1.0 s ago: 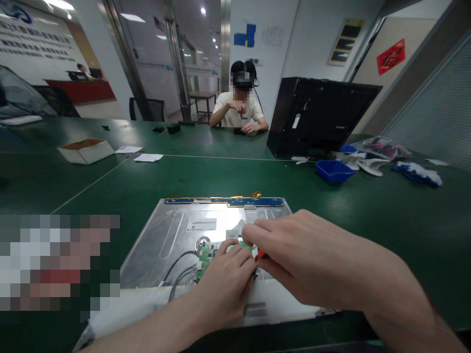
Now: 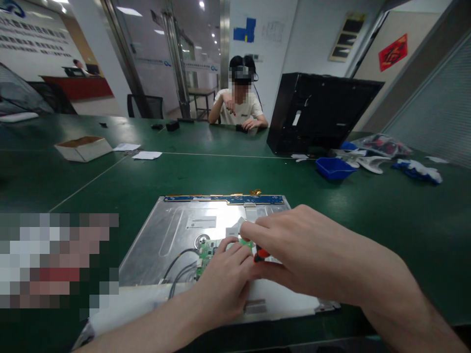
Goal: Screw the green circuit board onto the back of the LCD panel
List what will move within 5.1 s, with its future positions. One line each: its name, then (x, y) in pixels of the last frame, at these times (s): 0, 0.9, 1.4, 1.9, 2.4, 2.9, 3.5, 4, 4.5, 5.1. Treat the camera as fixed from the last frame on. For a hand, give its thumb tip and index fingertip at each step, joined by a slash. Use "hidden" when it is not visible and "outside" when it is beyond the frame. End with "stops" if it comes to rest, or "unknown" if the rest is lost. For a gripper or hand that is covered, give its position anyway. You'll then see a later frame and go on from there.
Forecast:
right hand: (256, 262)/(252, 250) (258, 256)/(254, 246) (262, 257)/(257, 252) (264, 258)/(255, 252) (265, 260)/(258, 257) (259, 256)/(260, 256) (256, 258)/(261, 262) (257, 265)/(256, 257) (259, 269)/(260, 260) (257, 262)/(263, 263)

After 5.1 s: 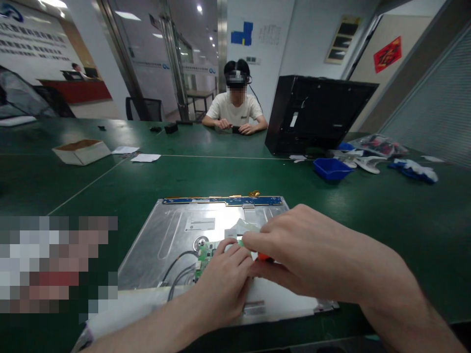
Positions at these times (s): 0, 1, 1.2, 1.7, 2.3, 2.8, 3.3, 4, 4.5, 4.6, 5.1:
right hand: (256, 262)/(262, 262) (254, 256)/(254, 252) (262, 261)/(253, 259) (261, 257)/(257, 256) (259, 257)/(253, 253) (256, 254)/(257, 247) (256, 259)/(254, 251) (262, 259)/(253, 252) (261, 254)/(255, 250) (266, 262)/(256, 257) (255, 254)/(255, 250)

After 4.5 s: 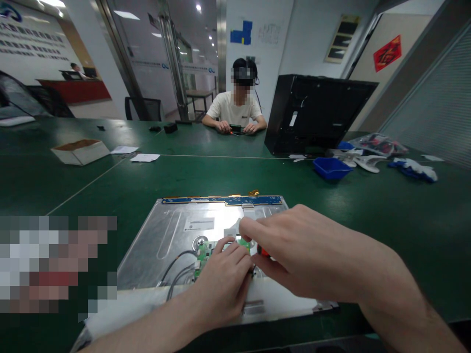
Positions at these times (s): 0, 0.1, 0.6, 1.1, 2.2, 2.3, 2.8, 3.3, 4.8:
right hand: (260, 253)/(254, 249) (265, 261)/(255, 256) (254, 253)/(254, 249) (276, 261)/(255, 258) (253, 244)/(253, 243) (256, 243)/(251, 246) (253, 267)/(245, 255) (259, 265)/(251, 259) (264, 259)/(256, 256)

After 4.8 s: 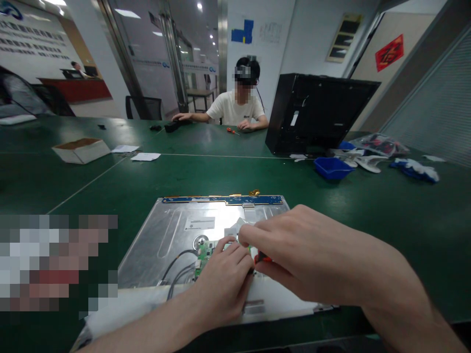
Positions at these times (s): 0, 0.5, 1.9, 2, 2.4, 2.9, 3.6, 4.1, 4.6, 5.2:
orange and black screwdriver: (261, 258) (263, 253) (255, 262) (256, 263) (257, 262) (258, 258) (256, 257) (265, 252) (286, 224) (301, 248)
LCD panel with green circuit board: (217, 249) (217, 249) (217, 249) (217, 249) (217, 249) (217, 249) (217, 249) (217, 249) (217, 249) (216, 261)
left hand: (254, 274)/(260, 268) (253, 271)/(261, 265) (250, 273)/(263, 263) (249, 273)/(262, 263) (249, 273)/(263, 262) (249, 273)/(263, 263) (247, 275)/(260, 264) (251, 272)/(258, 270) (254, 276)/(256, 262) (138, 306)/(152, 268)
right hand: (265, 260)/(257, 257) (263, 256)/(256, 253) (261, 266)/(249, 263) (261, 268)/(247, 261) (264, 268)/(249, 262) (266, 264)/(257, 262) (261, 264)/(258, 262) (260, 257)/(263, 254) (271, 232)/(285, 226) (298, 246)/(294, 249)

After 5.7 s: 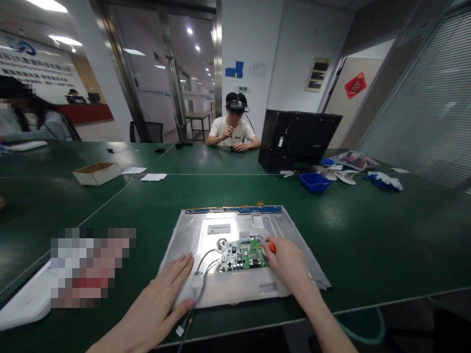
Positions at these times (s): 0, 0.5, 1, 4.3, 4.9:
orange and black screwdriver: (271, 246) (288, 239) (312, 227) (341, 219) (366, 230)
LCD panel with green circuit board: (237, 250) (264, 244) (287, 234) (341, 220) (345, 218)
left hand: (188, 301)/(194, 261) (232, 294)/(231, 255) (270, 279)/(258, 244) (324, 263)/(316, 235) (330, 256)/(309, 224)
right hand: (265, 242)/(266, 246) (284, 236)/(282, 237) (311, 227)/(308, 223) (332, 221)/(331, 219) (355, 229)/(355, 232)

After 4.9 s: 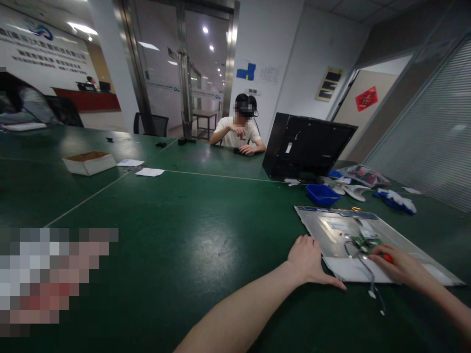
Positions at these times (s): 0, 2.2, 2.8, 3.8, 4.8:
orange and black screwdriver: (386, 258) hidden hidden (284, 299) (249, 272)
LCD panel with green circuit board: (363, 242) hidden (247, 295) (199, 295) (192, 297)
left hand: (348, 289)/(321, 245) (312, 302)/(302, 272) (228, 257)/(232, 246) (185, 260)/(196, 243) (151, 304)/(165, 304)

